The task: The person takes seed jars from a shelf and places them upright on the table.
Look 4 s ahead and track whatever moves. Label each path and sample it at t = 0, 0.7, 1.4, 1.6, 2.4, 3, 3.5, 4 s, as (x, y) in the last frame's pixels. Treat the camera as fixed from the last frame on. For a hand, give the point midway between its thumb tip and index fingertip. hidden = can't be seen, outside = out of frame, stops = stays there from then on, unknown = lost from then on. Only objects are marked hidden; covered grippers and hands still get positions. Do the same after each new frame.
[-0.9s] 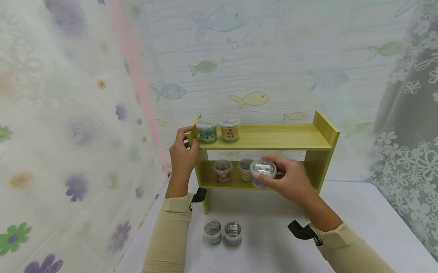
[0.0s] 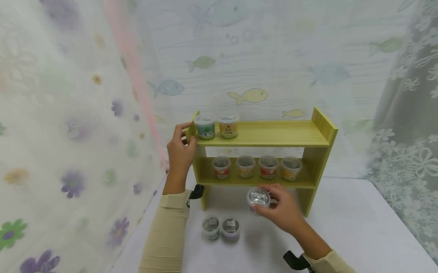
seed jar with purple label: (259, 200) (255, 217) (252, 229) (251, 229) (252, 229) (251, 233) stops
right hand: (252, 196) (249, 214) (248, 226) (247, 227) (246, 226) (246, 213) (245, 196) (241, 180)

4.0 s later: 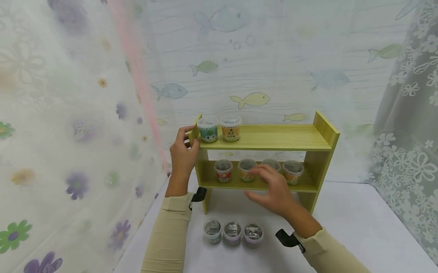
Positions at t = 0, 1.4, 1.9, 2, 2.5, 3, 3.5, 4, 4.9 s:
seed jar with orange label: (231, 129) (231, 129) (231, 129) (231, 129) (233, 132) (238, 133) (243, 135) (249, 136) (259, 138)
right hand: (244, 183) (229, 116) (227, 120) (227, 120) (229, 122) (234, 125) (241, 126) (246, 128) (257, 130)

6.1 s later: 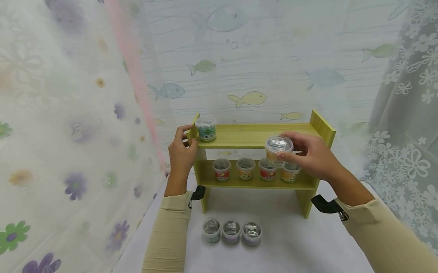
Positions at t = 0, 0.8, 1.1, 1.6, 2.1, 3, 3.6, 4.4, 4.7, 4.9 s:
seed jar with orange label: (278, 151) (267, 169) (268, 180) (273, 200) (274, 211) (273, 226) (271, 229) stops
right hand: (275, 145) (267, 171) (267, 181) (272, 198) (272, 209) (271, 224) (268, 227) (266, 225) (265, 219) (263, 214)

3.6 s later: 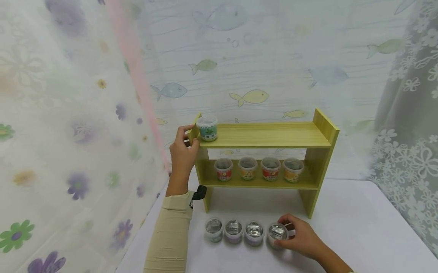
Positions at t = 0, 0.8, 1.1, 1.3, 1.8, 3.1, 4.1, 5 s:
right hand: (274, 232) (272, 230) (271, 224) (269, 219) (261, 210) (241, 175) (220, 129) (207, 123)

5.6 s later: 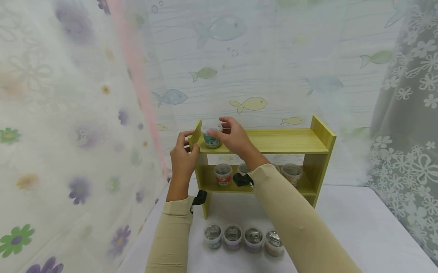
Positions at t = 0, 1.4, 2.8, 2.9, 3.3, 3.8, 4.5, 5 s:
seed jar with teal label: (212, 136) (227, 138) (258, 144) (261, 146) (275, 158) (287, 175) (300, 200) (305, 218)
right hand: (212, 125) (222, 131) (254, 138) (257, 140) (272, 152) (284, 170) (296, 193) (301, 210)

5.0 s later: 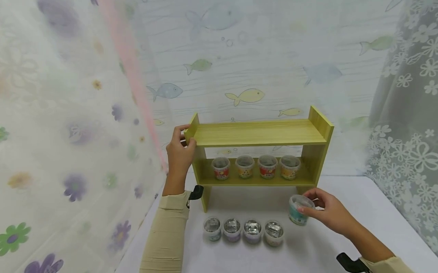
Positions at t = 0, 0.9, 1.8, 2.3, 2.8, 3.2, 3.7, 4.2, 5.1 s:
seed jar with teal label: (300, 209) (299, 229) (297, 233) stops
right hand: (297, 202) (297, 225) (295, 229) (292, 213) (295, 193) (294, 178) (291, 166) stops

